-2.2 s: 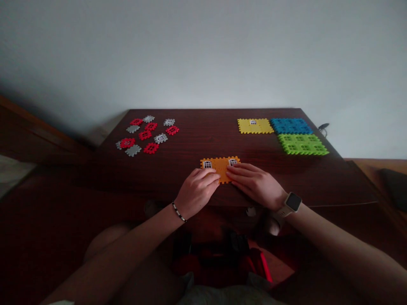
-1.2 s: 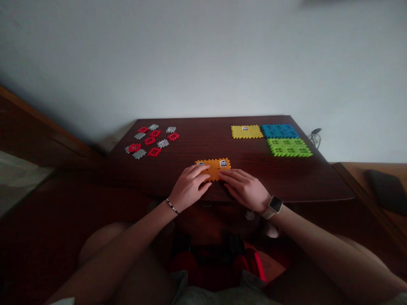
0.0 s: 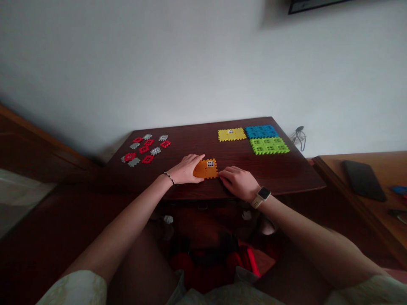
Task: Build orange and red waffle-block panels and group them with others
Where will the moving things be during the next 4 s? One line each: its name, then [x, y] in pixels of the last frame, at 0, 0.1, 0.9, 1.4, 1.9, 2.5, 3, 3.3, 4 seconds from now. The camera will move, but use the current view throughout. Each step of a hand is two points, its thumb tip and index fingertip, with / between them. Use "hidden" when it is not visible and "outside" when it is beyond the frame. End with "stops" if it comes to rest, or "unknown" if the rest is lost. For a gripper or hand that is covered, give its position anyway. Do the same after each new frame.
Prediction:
orange waffle-block panel with white windows: [202, 169] [202, 167] [214, 139] [224, 132] [231, 131] stops
left hand: [202, 180]/[205, 156] [202, 178]/[205, 155] [215, 148]/[216, 129] [225, 141]/[227, 125] [232, 140]/[235, 127] [234, 141]/[235, 130] [233, 142]/[237, 129] [234, 142]/[237, 128] [231, 144]/[233, 126]
right hand: [221, 177]/[218, 177] [221, 178]/[218, 179] [214, 184]/[209, 180] stops

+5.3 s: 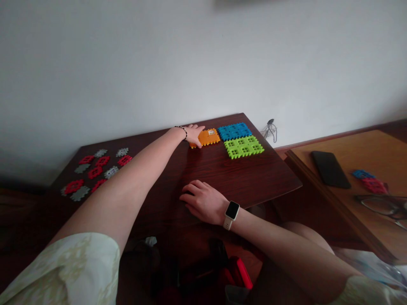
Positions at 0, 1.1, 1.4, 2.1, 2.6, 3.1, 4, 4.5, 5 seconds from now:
red waffle block: [97, 186] [97, 186] [97, 186] [97, 186] [97, 186] [97, 186] [105, 183] [127, 188] [143, 187]
left hand: [202, 150]/[204, 126] [202, 148]/[205, 127] [202, 148]/[205, 127] [182, 163]/[179, 141] [160, 181]/[155, 161] [113, 182]/[103, 170] [113, 187]/[94, 169] [142, 194]/[114, 177] [141, 199]/[121, 184]
right hand: [186, 205]/[181, 202] [186, 205]/[181, 201] [186, 205]/[181, 201] [186, 204]/[182, 201] [181, 192]/[179, 193] [182, 188]/[182, 190] [180, 189]/[177, 187] [149, 194]/[156, 191] [148, 188]/[159, 190]

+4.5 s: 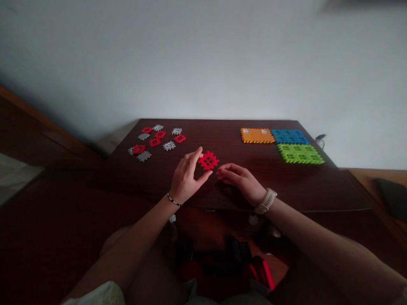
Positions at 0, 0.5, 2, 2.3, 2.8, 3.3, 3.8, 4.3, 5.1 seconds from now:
red waffle block: [208, 160] [220, 163] [239, 174] stops
red waffle block: [138, 149] [138, 149] [138, 149] [138, 149] [139, 149] [139, 149] [140, 150] [140, 149] [144, 144]
left hand: [209, 170]/[203, 147] [210, 174]/[209, 155] [143, 151]/[138, 147] [144, 151]/[138, 148] [144, 151]/[139, 148] [144, 150]/[140, 146] [148, 151]/[147, 146] [149, 151]/[147, 149] [150, 147]/[151, 142]
right hand: [221, 171]/[219, 171] [224, 165]/[223, 170] [243, 173]/[245, 178] [249, 172]/[252, 177] [228, 204]/[233, 209] stops

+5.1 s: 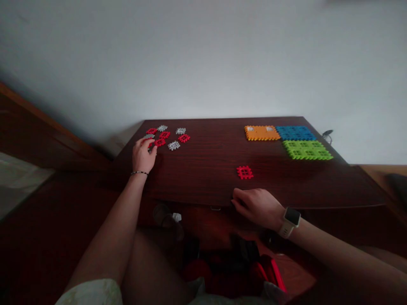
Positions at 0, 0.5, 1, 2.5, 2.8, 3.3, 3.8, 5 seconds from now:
red waffle block: [150, 144] [166, 139] [204, 150] [229, 165] [234, 166] [234, 173] stops
left hand: [155, 147]/[156, 142] [170, 144]/[165, 136] [207, 157]/[204, 145] [236, 173]/[236, 158] [235, 174]/[237, 160] [240, 183]/[241, 165] [238, 182]/[239, 167] [238, 181]/[239, 170]
right hand: [234, 201]/[240, 205] [234, 201]/[239, 205] [232, 197]/[236, 201] [234, 166]/[232, 167] [234, 167]/[232, 170] [240, 166]/[235, 164] [248, 171]/[242, 164] [247, 177]/[241, 169]

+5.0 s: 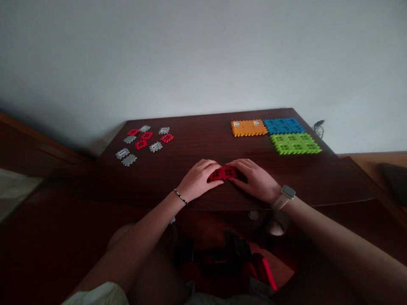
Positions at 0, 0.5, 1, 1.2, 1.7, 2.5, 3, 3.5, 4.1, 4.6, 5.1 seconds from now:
left hand: [222, 182]/[223, 170] [215, 176]/[218, 171] [213, 175]/[215, 177] [217, 175]/[218, 177] [218, 175]/[219, 177] [218, 175]/[219, 177] [218, 176]/[218, 177] [204, 171]/[203, 173] [207, 173]/[208, 174] stops
right hand: [231, 178]/[225, 169] [232, 178]/[225, 168] [234, 173]/[232, 176] [230, 174]/[228, 177] [227, 176]/[225, 178] [228, 175]/[225, 176] [228, 176]/[226, 177] [244, 169]/[243, 171] [239, 172]/[237, 172] stops

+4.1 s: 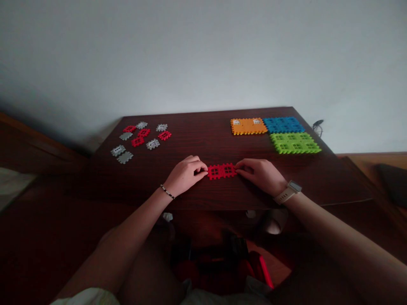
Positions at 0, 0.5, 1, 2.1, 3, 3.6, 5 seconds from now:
red waffle block: [229, 170] [228, 170] [228, 170] [230, 162] [230, 161] [228, 168] [226, 171]
red waffle block: [215, 172] [215, 172] [215, 172] [214, 163] [214, 163] [214, 169] [213, 172]
red waffle block: [164, 136] [164, 136] [164, 136] [164, 136] [164, 136] [164, 136] [168, 146]
left hand: [205, 172]/[206, 173] [206, 171]/[207, 173] [207, 170]/[207, 173] [204, 163]/[206, 164] [203, 163]/[205, 164] [179, 146]/[180, 141] [168, 150]/[170, 139]
right hand: [237, 171]/[236, 171] [237, 171]/[235, 171] [237, 171]/[236, 171] [242, 163]/[240, 165] [242, 164]/[240, 165] [237, 169]/[236, 170] [235, 172]/[235, 173]

